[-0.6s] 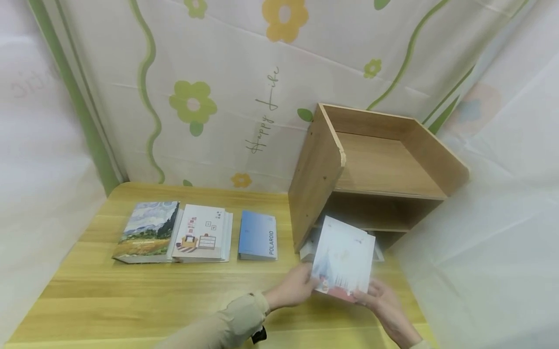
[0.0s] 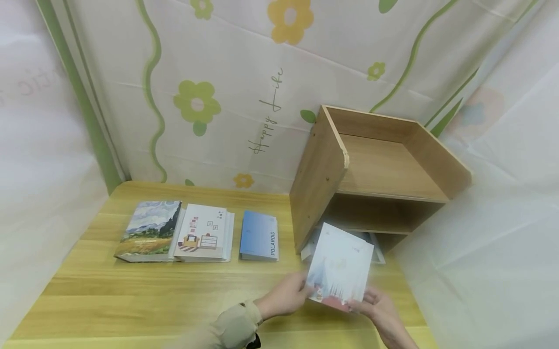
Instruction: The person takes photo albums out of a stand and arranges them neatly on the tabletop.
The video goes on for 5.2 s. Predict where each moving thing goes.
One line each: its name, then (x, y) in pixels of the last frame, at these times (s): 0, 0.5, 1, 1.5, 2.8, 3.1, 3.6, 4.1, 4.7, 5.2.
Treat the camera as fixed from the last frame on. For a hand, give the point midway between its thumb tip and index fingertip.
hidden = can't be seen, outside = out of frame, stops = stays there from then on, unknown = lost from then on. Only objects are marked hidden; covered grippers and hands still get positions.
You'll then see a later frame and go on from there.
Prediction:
white photo album with tent illustration: (340, 268) (329, 270) (320, 269) (308, 272) (299, 270) (296, 269) (290, 269) (277, 271) (273, 273) (268, 276)
left hand: (319, 288) (308, 293) (297, 290) (284, 291) (274, 291) (271, 291) (264, 291) (251, 294) (245, 296) (243, 297)
right hand: (351, 300) (342, 303) (334, 299) (323, 300) (315, 297) (313, 296) (307, 295) (294, 296) (290, 299) (286, 303)

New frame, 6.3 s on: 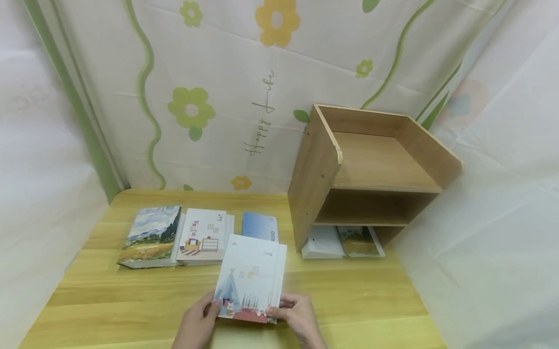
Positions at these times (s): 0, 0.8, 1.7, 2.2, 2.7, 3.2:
white photo album with tent illustration: (251, 279) (237, 280) (232, 279) (227, 280) (216, 280) (204, 281)
left hand: (218, 299) (204, 302) unknown
right hand: (267, 310) (254, 311) (252, 308) (249, 307) (237, 309) (224, 308)

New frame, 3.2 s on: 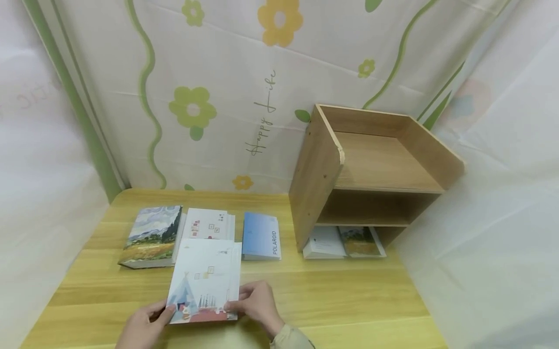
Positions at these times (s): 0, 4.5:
white photo album with tent illustration: (205, 281) (137, 304)
right hand: (226, 308) (167, 323)

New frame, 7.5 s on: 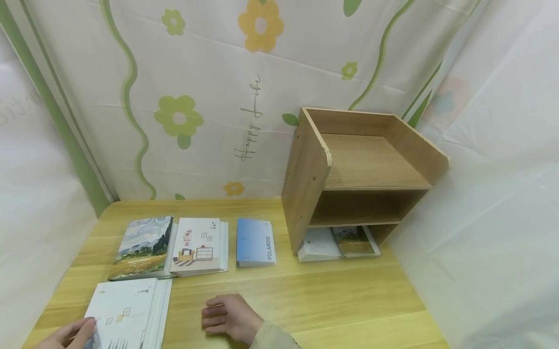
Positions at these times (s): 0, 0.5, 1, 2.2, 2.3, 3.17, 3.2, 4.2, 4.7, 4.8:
right hand: (203, 308) (237, 293) (258, 288) (308, 273) (312, 272) (332, 265) (333, 265) (338, 257) stops

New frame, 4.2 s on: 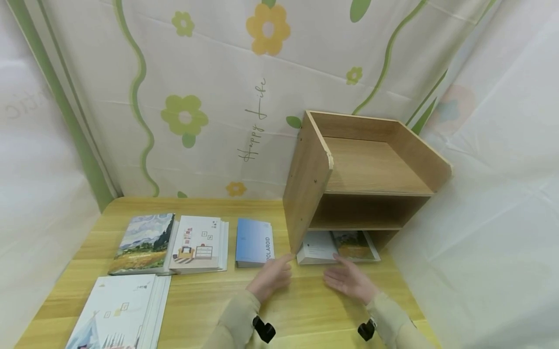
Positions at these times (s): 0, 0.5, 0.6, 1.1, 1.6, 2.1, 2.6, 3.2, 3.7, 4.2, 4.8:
left hand: (288, 262) (297, 261) (297, 260) (300, 260) (303, 258) (304, 255) (301, 258) (305, 263) (301, 263) (302, 264) (305, 261)

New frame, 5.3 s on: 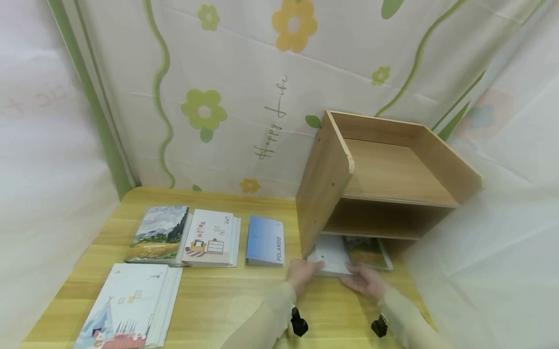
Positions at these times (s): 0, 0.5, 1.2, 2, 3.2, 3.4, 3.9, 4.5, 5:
small plain white photo album: (330, 255) (331, 257) (333, 260) (333, 263) (334, 268) (333, 270) (334, 274) (334, 278) (334, 281)
left hand: (316, 265) (317, 269) (317, 274) (321, 279) (322, 282) (323, 283) (323, 288) (323, 296) (323, 296)
right hand: (352, 269) (358, 271) (358, 275) (350, 284) (353, 294) (352, 296) (353, 301) (354, 305) (355, 309)

